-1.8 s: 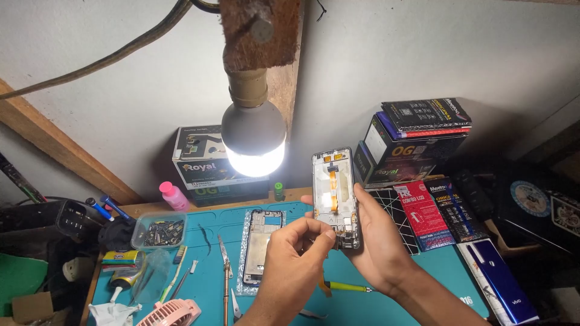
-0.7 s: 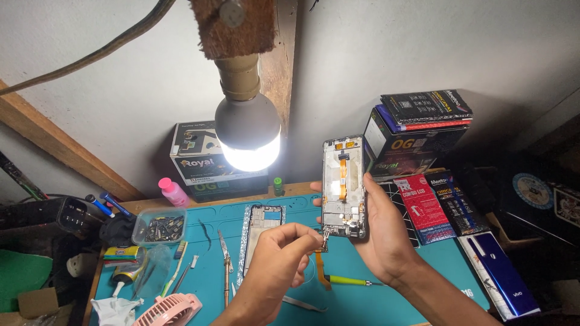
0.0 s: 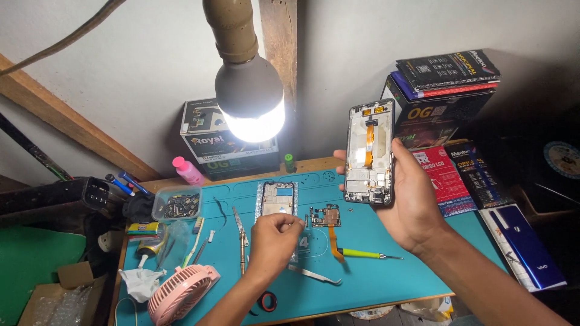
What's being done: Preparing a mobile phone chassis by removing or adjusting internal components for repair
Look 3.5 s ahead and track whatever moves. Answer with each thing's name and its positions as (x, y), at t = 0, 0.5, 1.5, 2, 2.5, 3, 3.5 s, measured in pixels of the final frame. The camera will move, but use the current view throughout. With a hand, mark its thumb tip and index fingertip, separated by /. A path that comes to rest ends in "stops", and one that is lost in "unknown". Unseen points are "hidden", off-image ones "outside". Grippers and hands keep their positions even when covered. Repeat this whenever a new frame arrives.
phone chassis with orange flex cable: (370, 153) (378, 152) (387, 149) (375, 140) (380, 137) (361, 142) (341, 205)
small metal phone component: (306, 222) (329, 217) (360, 221) (360, 221) (360, 221) (360, 221) hidden
left hand: (301, 221)/(305, 228) (330, 217)/(334, 227) (352, 225)/(344, 234) unknown
right hand: (395, 139)/(361, 127) (404, 139)/(368, 126) (414, 135)/(376, 124) (406, 125)/(361, 114) (415, 122)/(368, 108) (406, 129)/(352, 112) (381, 148)/(323, 189)

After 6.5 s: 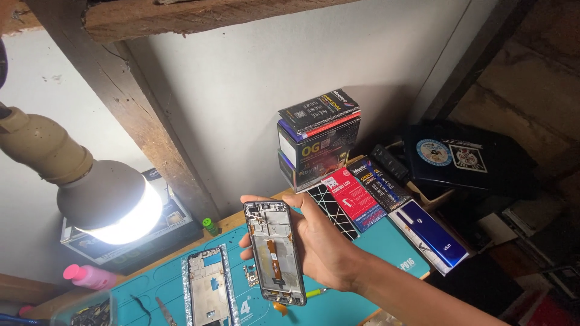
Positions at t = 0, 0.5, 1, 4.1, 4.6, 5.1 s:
phone chassis with orange flex cable: (275, 253) (274, 251) (269, 260) (271, 258) (263, 264) (261, 276)
right hand: (286, 193)/(242, 200) (285, 192)/(239, 198) (278, 202)/(230, 212) (283, 190)/(231, 212) (272, 212)/(224, 220) (272, 215)/(228, 235)

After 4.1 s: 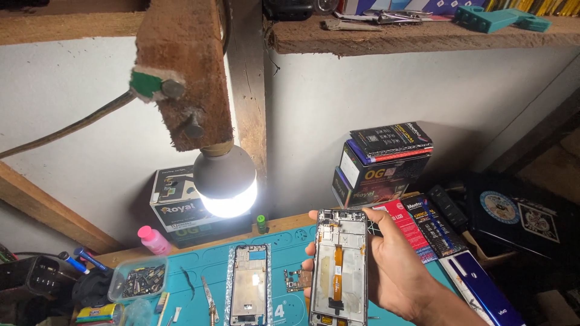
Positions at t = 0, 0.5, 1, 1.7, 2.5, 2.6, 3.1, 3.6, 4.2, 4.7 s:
phone chassis with orange flex cable: (340, 269) (335, 272) (334, 283) (337, 286) (342, 288) (342, 286) (344, 269) (352, 274) (323, 291) (319, 293)
curved metal tweezers: hidden hidden hidden hidden hidden hidden outside outside (294, 280) (290, 284)
right hand: (365, 206)/(307, 216) (354, 225)/(301, 221) (351, 228)/(299, 236) (347, 219)/(303, 276) (348, 222)/(309, 259) (349, 220)/(305, 244) (362, 206)/(317, 221) (372, 208)/(318, 222) (350, 239)/(306, 236) (346, 243)/(304, 239)

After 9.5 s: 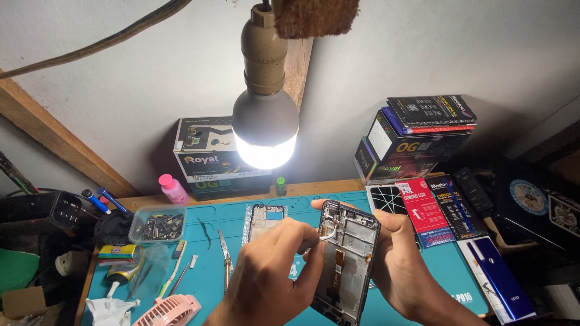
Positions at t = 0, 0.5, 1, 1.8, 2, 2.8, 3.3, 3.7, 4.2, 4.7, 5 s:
phone chassis with orange flex cable: (345, 263) (346, 264) (348, 264) (357, 274) (357, 274) (358, 274) (363, 275) (364, 273) (365, 274) (359, 273) (360, 267)
curved metal tweezers: (315, 240) (319, 242) (319, 243) (284, 232) (283, 230) (285, 232) (286, 237) (288, 236) (288, 234) (291, 238) (282, 232)
left hand: (317, 242)/(310, 251) (318, 242)/(313, 252) (321, 247)/(312, 256) (310, 228)/(317, 225) (309, 228)/(315, 222) (312, 230)/(317, 228) (316, 239)/(315, 233) (316, 234)/(316, 233) (316, 231)/(317, 233) (320, 242)/(316, 226) (299, 229)/(307, 218)
right hand: (377, 209)/(315, 205) (378, 207)/(316, 206) (378, 207)/(316, 205) (361, 204)/(317, 276) (360, 205)/(317, 278) (361, 206)/(320, 271) (355, 207)/(321, 272) (355, 204)/(322, 272) (356, 203)/(323, 272) (358, 203)/(313, 256) (369, 192)/(313, 241)

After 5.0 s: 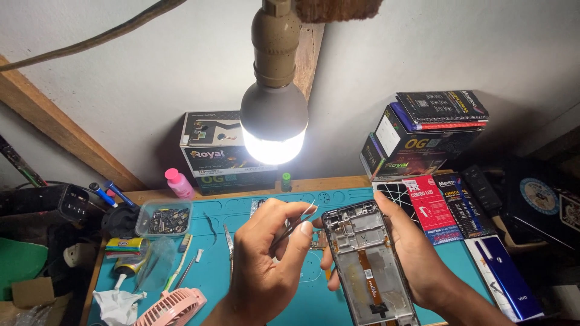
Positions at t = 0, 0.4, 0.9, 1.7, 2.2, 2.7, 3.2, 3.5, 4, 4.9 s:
phone chassis with orange flex cable: (368, 265) (366, 262) (369, 262) (373, 274) (374, 276) (374, 278) (370, 277) (370, 276) stops
curved metal tweezers: (289, 229) (300, 231) (312, 239) (314, 238) (311, 246) (304, 240) (299, 226) stops
left hand: (307, 226)/(315, 216) (328, 236)/(321, 231) (330, 244)/(332, 235) (321, 238)/(326, 233) (319, 246)/(323, 226) (320, 241)/(323, 233) (321, 226)/(320, 239) (320, 222)/(320, 235) (326, 226)/(322, 239) (319, 227)/(328, 227)
right hand: (377, 190)/(320, 238) (376, 193)/(327, 241) (357, 216)/(337, 233) (364, 205)/(329, 269) (361, 207)/(330, 287) (363, 207)/(328, 273) (360, 206)/(326, 271) (362, 204)/(327, 269) (348, 222)/(333, 272) (365, 202)/(324, 256)

